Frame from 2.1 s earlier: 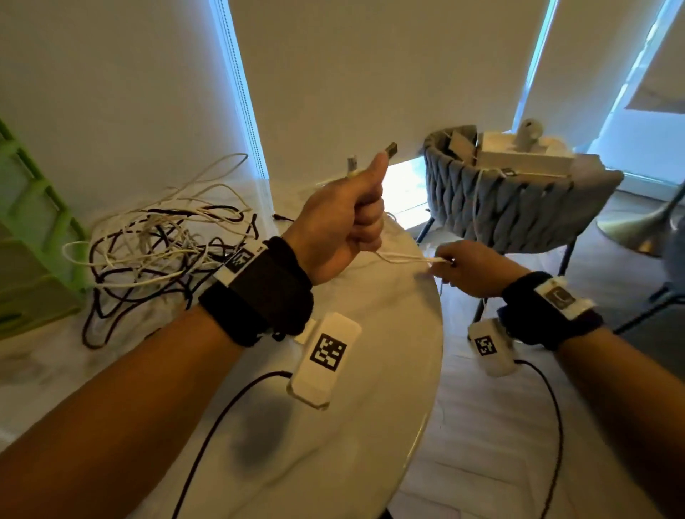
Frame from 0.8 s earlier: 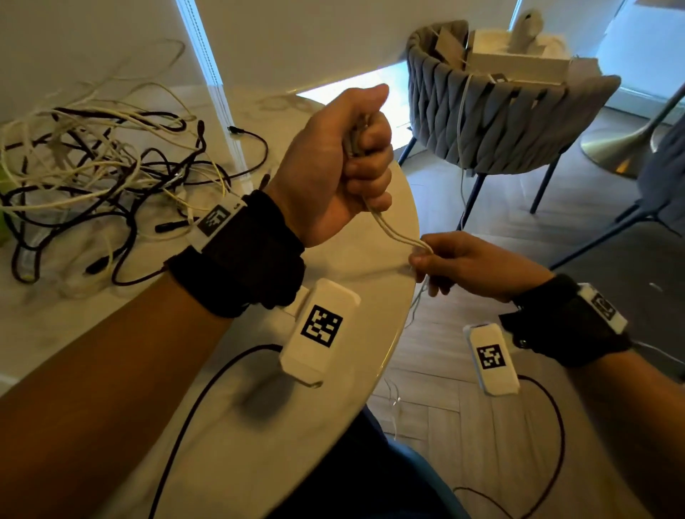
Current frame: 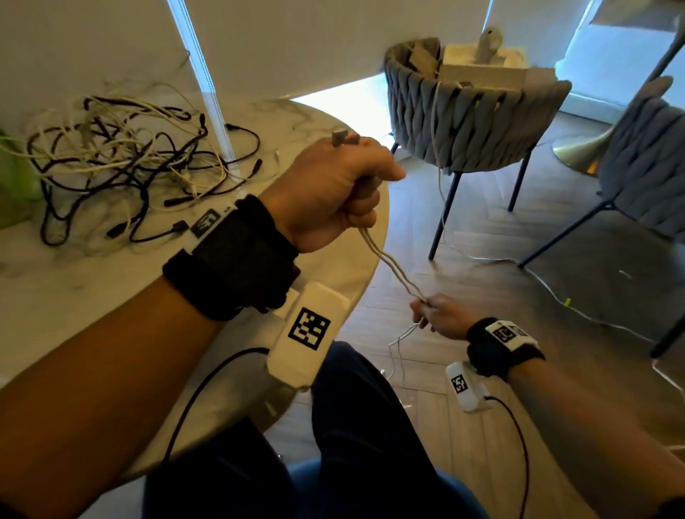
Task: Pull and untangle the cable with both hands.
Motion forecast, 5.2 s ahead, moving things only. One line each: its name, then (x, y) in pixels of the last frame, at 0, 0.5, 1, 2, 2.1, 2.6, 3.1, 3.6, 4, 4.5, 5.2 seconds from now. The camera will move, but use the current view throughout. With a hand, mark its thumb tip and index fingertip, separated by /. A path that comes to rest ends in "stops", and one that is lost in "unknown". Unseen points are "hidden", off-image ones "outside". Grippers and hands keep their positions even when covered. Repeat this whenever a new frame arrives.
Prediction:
bunch of white USB cables: (394, 268) (354, 293) (304, 233) (142, 268) (144, 269) (133, 277) (130, 277) (136, 251) (110, 257) (103, 262) (97, 238)
tangle of black and white cables: (123, 161) (123, 161) (123, 161) (123, 161) (123, 161) (119, 160) (80, 133) (106, 144) (97, 164) (46, 128) outside
left hand: (397, 175)/(350, 172) (359, 159)/(310, 182) (213, 77)/(175, 106) outside outside outside (37, 162)/(33, 141) outside outside outside outside
right hand: (411, 301)/(414, 321) (370, 275)/(346, 234) (384, 257)/(368, 247) (205, 196)/(211, 189) (205, 201)/(208, 193) (80, 87)/(96, 103) outside (108, 66)/(133, 86) (117, 149)/(140, 152) (88, 53)/(69, 43) (67, 147)/(43, 156)

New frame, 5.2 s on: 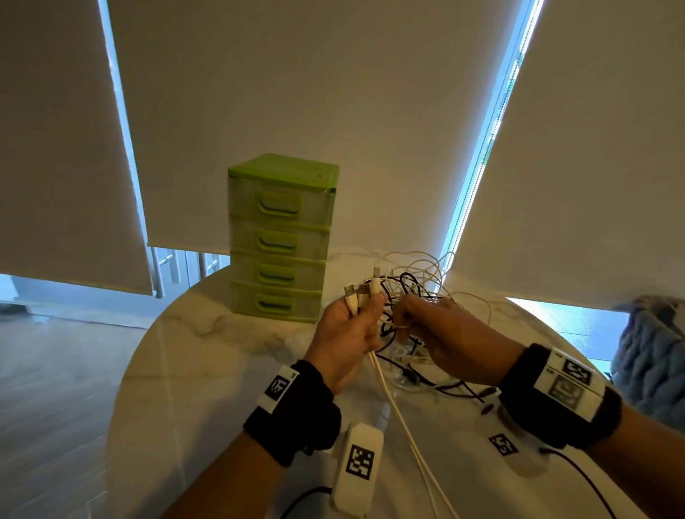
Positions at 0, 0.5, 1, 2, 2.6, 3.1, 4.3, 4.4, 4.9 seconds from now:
bunch of white USB cables: (396, 412) (392, 412) (383, 409) (407, 397) (415, 410) (383, 392) stops
tangle of black and white cables: (420, 326) (420, 326) (420, 326) (433, 333) (452, 342) (436, 333) (416, 337) (414, 333) (433, 329)
white USB cable: (376, 285) (365, 282) (364, 296) (415, 295) (477, 233) (402, 220) (366, 205) (353, 202) (382, 211)
left hand: (378, 296)/(388, 302) (367, 292)/(375, 305) (352, 278)/(377, 297) (378, 208)/(366, 253) (459, 225)/(459, 230) (369, 164)/(364, 167) (393, 197)/(394, 211) (377, 185)/(380, 197) (410, 187)/(416, 199)
right hand: (411, 325)/(398, 327) (369, 280)/(361, 274) (365, 285)/(354, 275) (438, 312)/(452, 315) (464, 206)/(456, 210) (470, 305)/(477, 322) (415, 263)/(417, 287) (427, 283)/(435, 305) (412, 252)/(410, 238)

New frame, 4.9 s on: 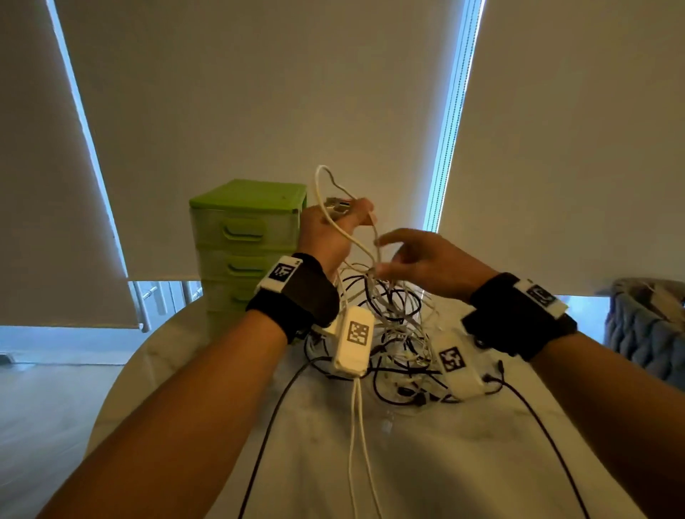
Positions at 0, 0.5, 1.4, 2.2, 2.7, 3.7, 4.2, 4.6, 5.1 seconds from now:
bunch of white USB cables: (356, 412) (328, 462) (346, 458) (343, 437) (344, 442) (333, 449) (344, 441) (322, 434) (328, 457)
tangle of black and white cables: (391, 340) (397, 351) (389, 344) (383, 337) (377, 353) (399, 366) (393, 362) (405, 381) (405, 381)
white USB cable: (340, 227) (395, 228) (407, 301) (391, 278) (394, 287) (417, 206) (431, 289) (437, 303) (379, 302)
left hand: (365, 202)/(371, 212) (379, 292)/(383, 295) (348, 257)/(360, 268) (340, 231)/(349, 239) (341, 235)/(353, 242) (366, 246)/(374, 234) (374, 226)/(385, 247) (332, 252)/(339, 246) (364, 210)/(349, 248)
right hand: (373, 265)/(373, 250) (399, 207)/(390, 224) (403, 301)/(404, 310) (382, 279)/(377, 291) (381, 281)/(387, 294) (415, 196)/(404, 207) (377, 286)/(373, 290) (466, 355)/(453, 292) (520, 216)/(508, 240)

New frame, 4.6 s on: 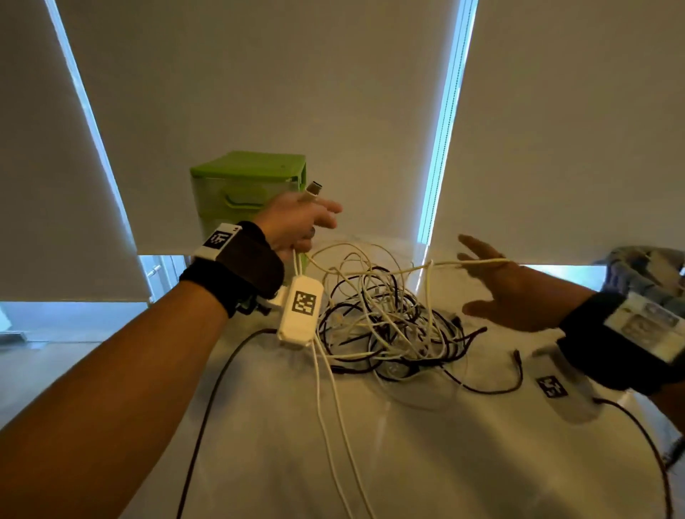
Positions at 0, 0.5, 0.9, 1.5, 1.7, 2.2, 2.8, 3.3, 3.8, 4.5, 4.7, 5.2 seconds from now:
bunch of white USB cables: (326, 385) (332, 400) (397, 414) (406, 432) (424, 449) outside outside outside outside outside outside outside
white USB cable: (433, 264) (378, 261) (402, 326) (467, 309) (540, 332) outside hidden hidden hidden hidden hidden hidden
left hand: (332, 217)/(338, 212) (362, 171)/(348, 211) (388, 156)/(383, 221) (391, 200)/(374, 217) (400, 214)/(389, 231) (662, 341)/(628, 361) outside outside outside outside outside outside
right hand: (461, 312)/(450, 255) (513, 172)/(501, 197) (385, 276)/(391, 239) (496, 366)/(529, 381) (581, 372)/(592, 373) outside/(656, 410) outside outside outside outside outside outside

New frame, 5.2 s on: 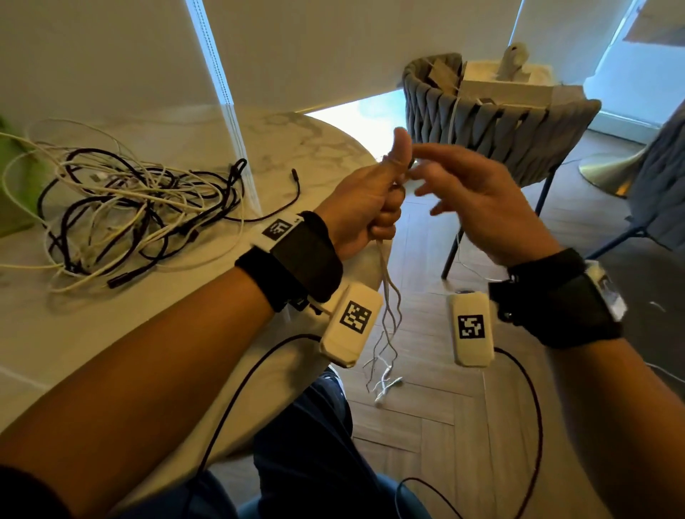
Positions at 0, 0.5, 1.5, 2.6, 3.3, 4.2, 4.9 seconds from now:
bunch of white USB cables: (390, 300) (364, 300) (203, 282) (113, 327) (71, 300) (141, 266) (59, 246)
tangle of black and white cables: (134, 214) (134, 214) (134, 214) (134, 214) (174, 187) (140, 174) (193, 184)
left hand: (409, 128)/(409, 185) (332, 111)/(367, 177) (14, 54)/(104, 86) outside outside/(3, 172) (10, 24)/(27, 47) outside
right hand: (423, 165)/(408, 147) (349, 157)/(333, 135) (25, 63)/(45, 49) outside (122, 141)/(119, 141) outside (173, 106)/(184, 120)

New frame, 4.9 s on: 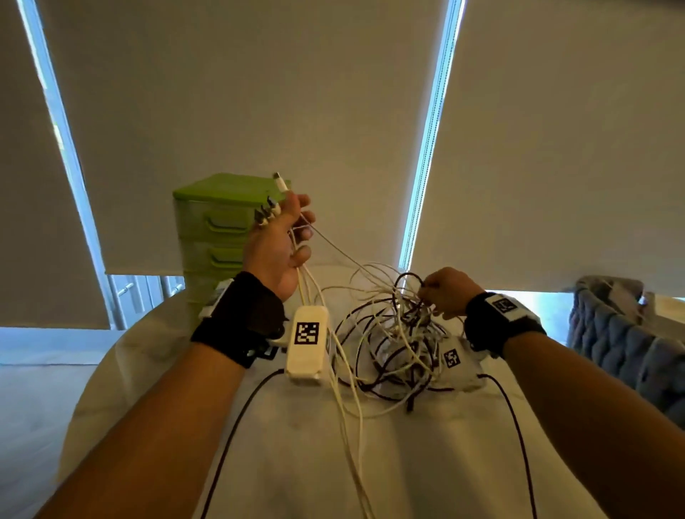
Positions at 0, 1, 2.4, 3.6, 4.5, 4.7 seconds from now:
bunch of white USB cables: (345, 396) (331, 414) (356, 432) (362, 437) (336, 425) (337, 419)
tangle of black and white cables: (394, 342) (401, 339) (394, 338) (391, 334) (387, 328) (391, 323)
thin white cable: (340, 251) (346, 288) (348, 223) (330, 212) (330, 241) (337, 234)
left hand: (292, 194)/(306, 203) (311, 217)/(311, 245) (352, 216)/(349, 224) (360, 241)/(367, 253) (298, 208)/(310, 219) (310, 207)/(322, 218)
right hand: (421, 291)/(423, 302) (414, 285)/(418, 294) (423, 283)/(438, 263) (373, 295)/(383, 288) (399, 269)/(406, 283) (416, 271)/(417, 276)

